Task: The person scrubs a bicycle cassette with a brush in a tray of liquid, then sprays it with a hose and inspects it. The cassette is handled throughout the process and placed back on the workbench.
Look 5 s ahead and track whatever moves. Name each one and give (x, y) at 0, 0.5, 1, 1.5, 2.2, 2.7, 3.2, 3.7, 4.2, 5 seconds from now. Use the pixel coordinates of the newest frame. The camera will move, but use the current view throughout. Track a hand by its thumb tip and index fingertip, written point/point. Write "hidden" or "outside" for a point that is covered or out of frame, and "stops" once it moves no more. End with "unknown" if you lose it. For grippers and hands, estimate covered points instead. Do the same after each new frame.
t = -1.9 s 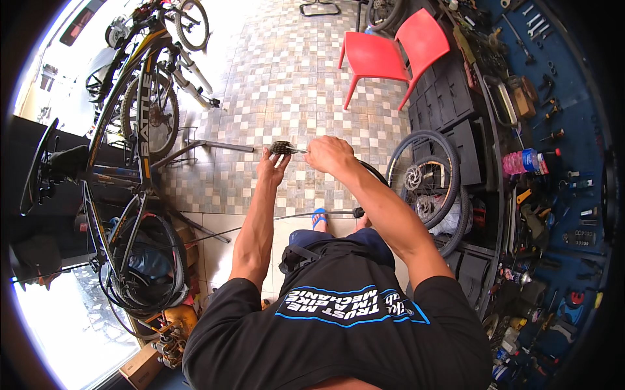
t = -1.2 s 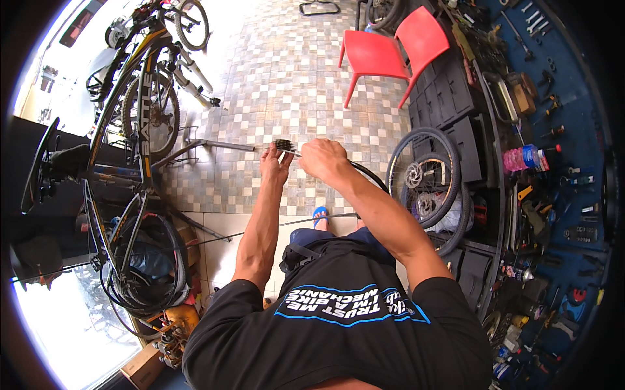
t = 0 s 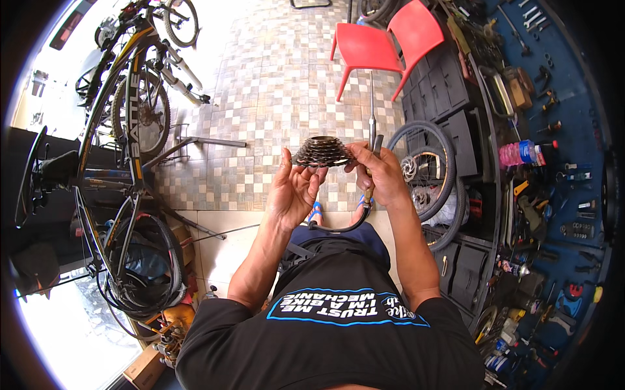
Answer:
bicycle cassette: (323, 153) (325, 155) (328, 162) (326, 160) (305, 156) (294, 170) (297, 175) (298, 177) (299, 177) (323, 188)
air blow gun with hose: (373, 142) (378, 143) (380, 144) (376, 144) (363, 147) (327, 164) (308, 165) (306, 160) (313, 163) (461, 207)
left hand: (279, 150)/(313, 153) (280, 150)/(315, 151) (284, 155)/(312, 153) (305, 166)/(307, 148) (298, 166)/(303, 151) (288, 167)/(288, 156) (290, 171)/(291, 159) (290, 172)/(293, 158) (292, 175)/(293, 164) (323, 193)/(313, 180)
right hand: (357, 145)/(345, 150) (358, 149)/(347, 152) (360, 154)/(349, 150) (351, 156)/(351, 143) (351, 156)/(362, 156) (323, 173)/(333, 167) (308, 169)/(317, 170) (312, 164)/(316, 165) (316, 167)/(321, 169) (447, 209)/(456, 205)

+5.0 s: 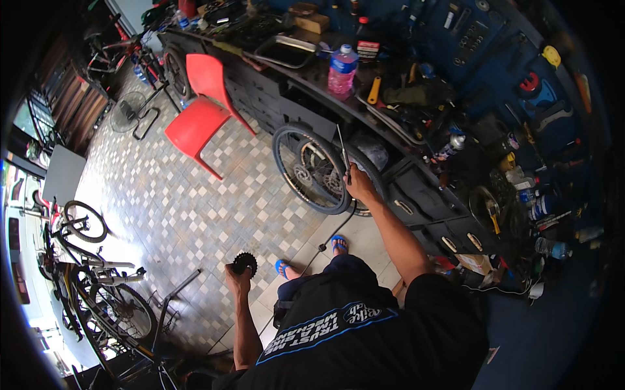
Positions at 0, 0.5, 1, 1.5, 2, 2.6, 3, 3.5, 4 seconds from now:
bicycle cassette: (244, 264) (288, 228) (309, 205) (356, 201) (447, 225) (488, 244) (482, 236) (447, 217) (346, 137)
air blow gun with hose: (347, 166) (350, 122) stops
left hand: (246, 268)/(234, 266) (285, 231)/(275, 232) (305, 211)/(292, 206) (362, 209)/(347, 193) (435, 211)/(442, 196) (484, 225)/(483, 216) (468, 227)/(467, 233) (426, 220)/(438, 212) (322, 143)/(330, 123)
right hand: (342, 178)/(347, 166) (345, 132)/(351, 132) (343, 167)/(344, 160) (361, 229)/(366, 191) (458, 241)/(448, 210) (499, 245)/(489, 232) (491, 243)/(484, 226) (461, 223)/(447, 199) (418, 105)/(427, 106)

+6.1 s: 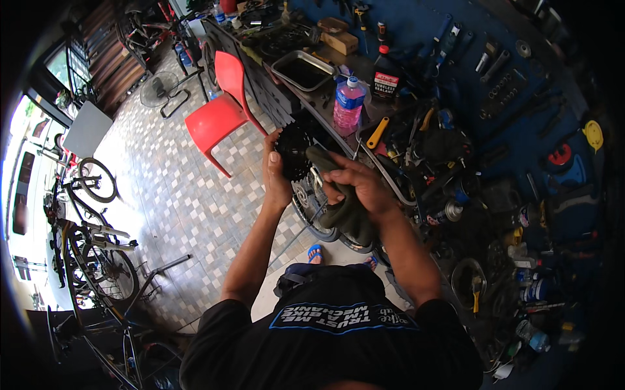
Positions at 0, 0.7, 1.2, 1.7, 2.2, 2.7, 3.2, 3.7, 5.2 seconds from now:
bicycle cassette: (295, 153) (296, 162) (299, 166) (310, 160) (298, 162) (304, 162) (308, 160) (300, 152) (424, 220)
dark green rag: (344, 203) (320, 165) (339, 160) (322, 156) (338, 220) (334, 164) (320, 160) (364, 187) (380, 278)
left hand: (270, 152)/(283, 129) (272, 137)/(300, 142) (273, 140)/(301, 143) (303, 148)/(310, 142) (260, 155)/(290, 139) (270, 144)/(306, 139) (290, 143)/(302, 140) (270, 135)/(296, 134) (420, 222)/(425, 195)
right hand: (335, 173)/(316, 157) (323, 183)/(299, 168) (344, 174)/(325, 165) (325, 177)/(316, 167) (348, 165)/(328, 162) (343, 177)/(318, 168) (326, 180)/(313, 163) (362, 151)/(350, 139) (416, 241)/(411, 218)

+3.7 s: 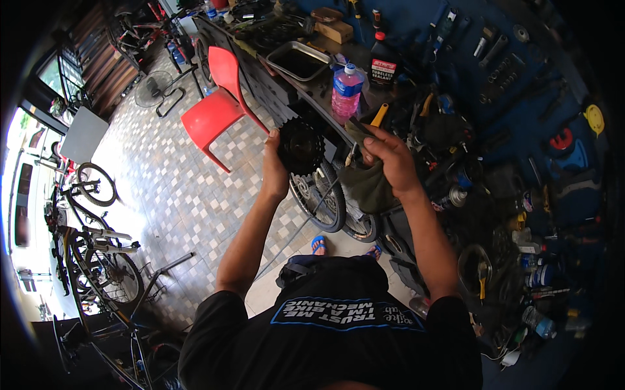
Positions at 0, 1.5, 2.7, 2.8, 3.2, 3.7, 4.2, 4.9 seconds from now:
bicycle cassette: (300, 146) (431, 211) (468, 195) (468, 195) (477, 201) stops
dark green rag: (367, 179) (401, 276) (463, 351) (463, 351) (481, 354) (521, 327) (504, 322) (511, 317)
left hand: (269, 129)/(295, 128) (426, 213)/(429, 185) (464, 209)/(478, 193) (464, 207)/(478, 191) (457, 236)/(455, 231) (484, 270)/(484, 267) (487, 297)/(490, 292) (483, 298)/(485, 292)
right hand: (364, 142)/(351, 130) (422, 232)/(416, 209) (477, 345)/(478, 339) (477, 346)/(478, 341) (499, 345)/(494, 344) (515, 324)/(518, 319) (495, 325)/(499, 320) (503, 310)/(515, 304)

